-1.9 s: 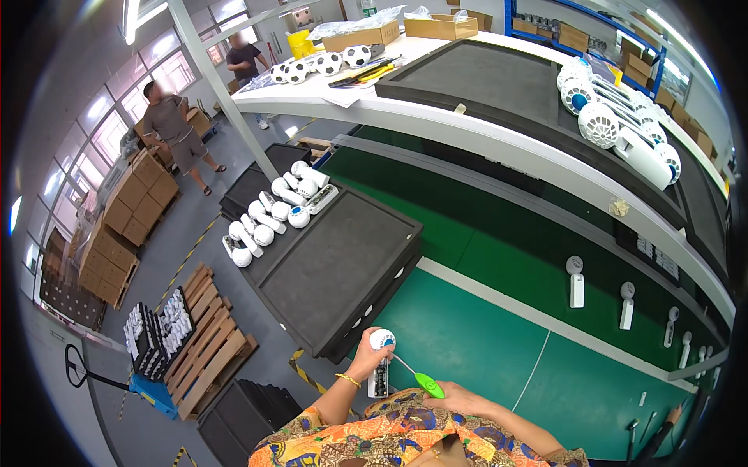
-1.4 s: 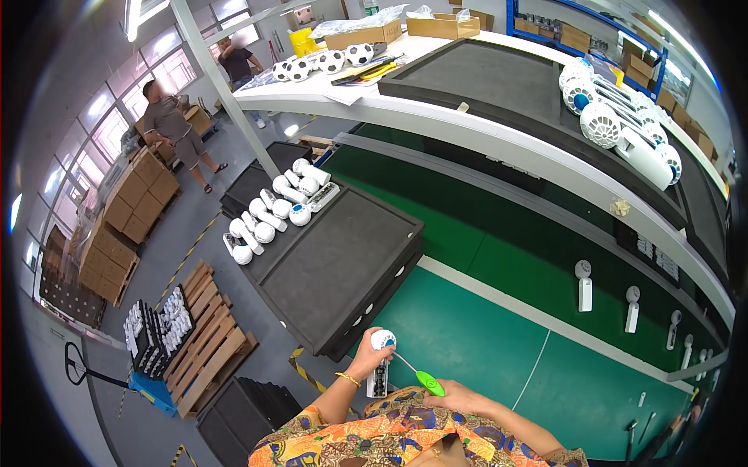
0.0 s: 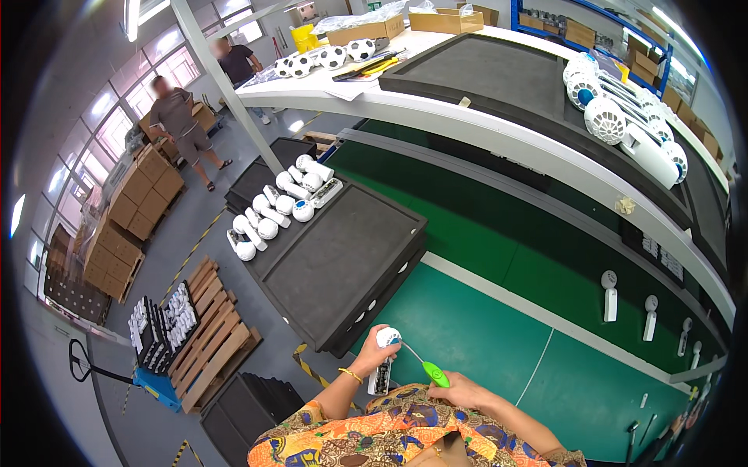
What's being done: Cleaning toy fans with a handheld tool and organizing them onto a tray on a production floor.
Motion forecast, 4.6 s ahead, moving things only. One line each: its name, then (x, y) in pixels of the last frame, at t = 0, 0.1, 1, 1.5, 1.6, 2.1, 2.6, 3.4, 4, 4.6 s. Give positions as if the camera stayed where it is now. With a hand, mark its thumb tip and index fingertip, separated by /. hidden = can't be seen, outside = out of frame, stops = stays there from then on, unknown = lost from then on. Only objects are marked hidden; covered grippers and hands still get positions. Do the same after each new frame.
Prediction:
green air blow gun: (434, 372) (432, 378) (430, 372) (428, 395) (423, 405) (425, 385) (469, 354) (456, 379) (466, 388) (451, 382)
white handheld toy fan: (383, 358) (383, 359) (385, 361) (385, 364) (386, 363) (394, 332) (439, 298) (492, 329) stops
white handheld toy fan: (317, 200) (317, 200) (317, 200) (317, 200) (317, 200) (317, 200) (317, 200) (317, 200) (320, 209) (326, 346)
left hand: (399, 346)/(389, 329) (399, 346)/(388, 329) (395, 334)/(396, 332) (392, 332)/(397, 337) (393, 331)/(398, 338) (397, 301)/(406, 312) (443, 281)/(443, 283) (339, 205)/(324, 192) (318, 216)/(296, 206) (329, 326)/(312, 302)
right hand: (428, 395)/(434, 392) (427, 397)/(432, 393) (425, 394)/(433, 391) (426, 409)/(432, 403) (424, 414)/(428, 406) (426, 400)/(435, 393) (459, 379)/(464, 372) (450, 398)/(454, 390) (454, 403)/(455, 393) (442, 403)/(445, 394)

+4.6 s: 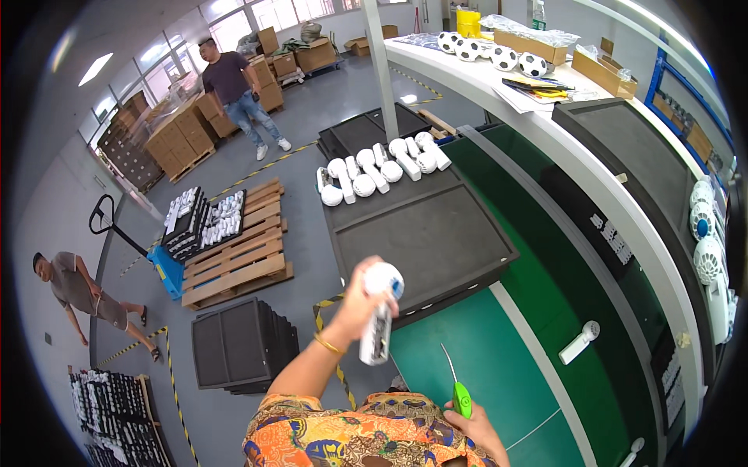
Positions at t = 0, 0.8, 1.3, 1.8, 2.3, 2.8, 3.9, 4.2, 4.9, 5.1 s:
green air blow gun: (462, 398) (443, 402) (453, 397) (454, 403) (443, 397) (490, 371) (452, 385) (456, 374) (469, 382) (471, 361)
white handheld toy fan: (380, 311) (399, 361) (401, 362) (405, 368) (428, 339) (488, 299) (561, 296) stops
white handheld toy fan: (328, 189) (328, 189) (328, 189) (328, 189) (328, 189) (328, 189) (336, 181) (355, 176) (440, 321) (443, 310)
left hand: (389, 292)/(382, 262) (422, 356)/(421, 334) (427, 341)/(429, 340) (429, 345)/(432, 345) (441, 311)/(444, 319) (502, 291)/(500, 285) (346, 199)/(341, 180) (353, 185)/(344, 164) (438, 281)/(451, 304) (439, 280)/(452, 298)
right hand: (444, 414)/(450, 406) (432, 417)/(435, 415) (438, 415)/(441, 415) (437, 423)/(440, 423) (435, 413)/(441, 409) (475, 388)/(476, 389) (438, 396)/(444, 395) (441, 386)/(447, 384) (451, 390)/(455, 385) (452, 373)/(455, 370)

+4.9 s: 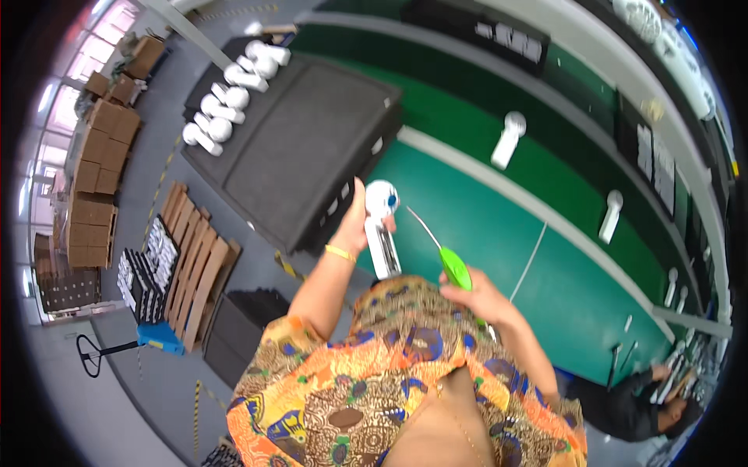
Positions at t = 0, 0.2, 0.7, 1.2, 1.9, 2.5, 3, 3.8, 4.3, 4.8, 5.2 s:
green air blow gun: (455, 267) (443, 246) (435, 249) (437, 255) (425, 271) (468, 224) (450, 225) (440, 224) (455, 204) (475, 206) (460, 214)
white handheld toy fan: (381, 226) (376, 213) (377, 219) (379, 222) (382, 208) (532, 103) (611, 124) stops
white handheld toy fan: (215, 127) (215, 127) (215, 127) (215, 127) (215, 127) hidden hidden hidden (389, 150) (440, 184) (432, 172)
left hand: (359, 179)/(387, 193) (359, 177)/(385, 186) (368, 185)/(387, 191) (368, 186)/(390, 194) (379, 169)/(398, 180) (482, 100)/(473, 80) (344, 54)/(322, 42) (253, 105)/(247, 106) (306, 126)/(332, 125) (422, 173)/(422, 159) (405, 151)/(405, 146)
right hand: (442, 287)/(443, 277) (430, 271)/(432, 264) (424, 272)/(428, 267) (427, 278)/(432, 273) (421, 294)/(427, 290) (461, 243)/(464, 245) (446, 243)/(451, 241) (437, 245)/(441, 235) (448, 232)/(451, 222) (467, 230)/(471, 222) (454, 236)/(458, 238)

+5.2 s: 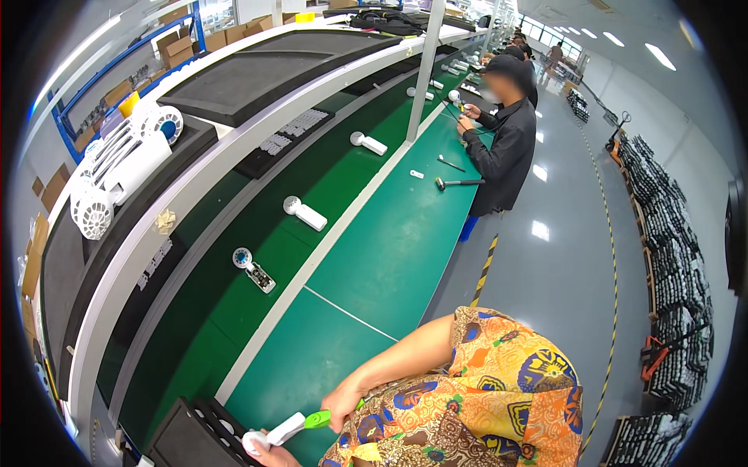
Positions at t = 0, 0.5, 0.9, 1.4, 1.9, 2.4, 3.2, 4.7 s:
green air blow gun: (317, 419) (317, 414) (312, 411) (335, 434) (352, 430) (375, 432) (352, 391) (367, 435)
white handheld toy fan: (272, 435) (284, 447) (291, 443) outside (318, 462) (310, 454) (227, 376) (233, 376)
left hand: (252, 438)/(247, 432) (267, 449)/(275, 438) (279, 444)/(287, 438) outside/(296, 456) (287, 455)/(298, 433) (279, 444)/(293, 425) (229, 351)/(214, 351) outside
right hand: (337, 430)/(340, 425) (337, 428)/(339, 417) (335, 426)/(338, 416) (360, 452)/(365, 442) (373, 442)/(371, 436) (394, 441)/(392, 433) (370, 405)/(369, 401) (387, 451)/(378, 445)

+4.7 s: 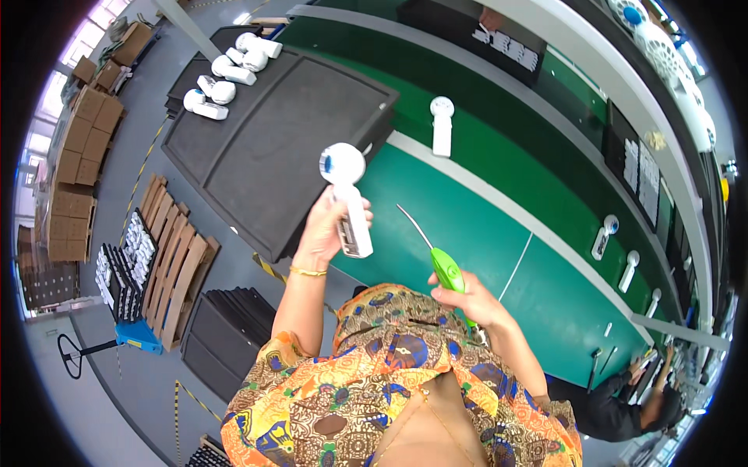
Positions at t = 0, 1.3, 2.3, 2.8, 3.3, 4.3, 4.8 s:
green air blow gun: (446, 269) (435, 256) (414, 281) (453, 265) (419, 288) (425, 313) (424, 308)
white handheld toy fan: (347, 196) (369, 220) (372, 218) (428, 130) (498, 144) stops
white handheld toy fan: (205, 106) (205, 106) (205, 106) (205, 106) (205, 106) (234, 199) (360, 243)
left hand: (342, 191)/(352, 187) (386, 233)/(371, 208) (386, 205)/(386, 206) (441, 133)/(433, 114) (249, 61)/(240, 51) (239, 225)/(271, 187) (375, 262)/(366, 235)
right hand: (432, 291)/(432, 280) (426, 280)/(429, 273) (416, 298)/(424, 286) (440, 285)/(441, 280) (406, 307)/(413, 298) (414, 338)/(422, 325) (406, 332)/(414, 318)

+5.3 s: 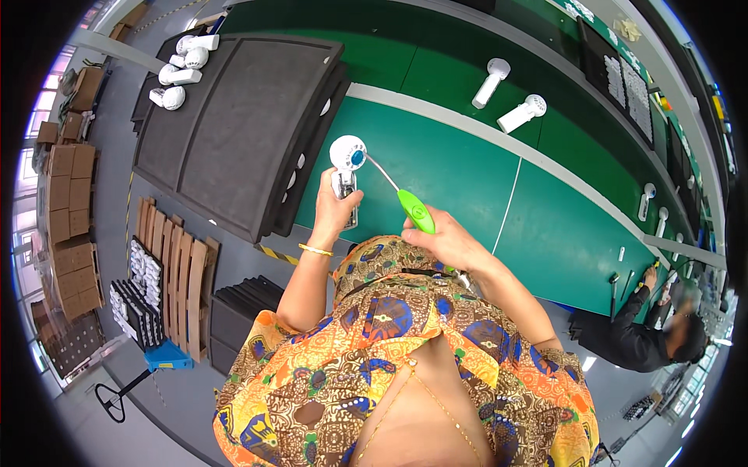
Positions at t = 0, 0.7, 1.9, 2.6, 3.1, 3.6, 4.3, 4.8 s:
green air blow gun: (415, 210) (417, 220) (454, 179) (430, 201) (423, 191) (410, 176) (404, 185) (411, 185)
white handheld toy fan: (347, 177) (354, 180) (414, 53) (445, 57) stops
white handheld toy fan: (168, 98) (168, 98) (168, 98) (180, 84) (235, 100) (343, 160) (340, 169) (341, 166)
left hand: (361, 194)/(345, 171) (355, 177)/(354, 173) (416, 79)/(403, 55) (208, 79)/(190, 73) (226, 96)/(205, 82) (308, 121)/(340, 126) (312, 125)/(347, 136) (312, 124)/(348, 132)
right hand: (405, 235)/(410, 228) (411, 246)/(417, 240) (445, 198)/(446, 196) (422, 216)/(426, 211) (420, 210)/(420, 200) (406, 202)/(403, 194) (401, 208)/(401, 200) (407, 208)/(409, 203)

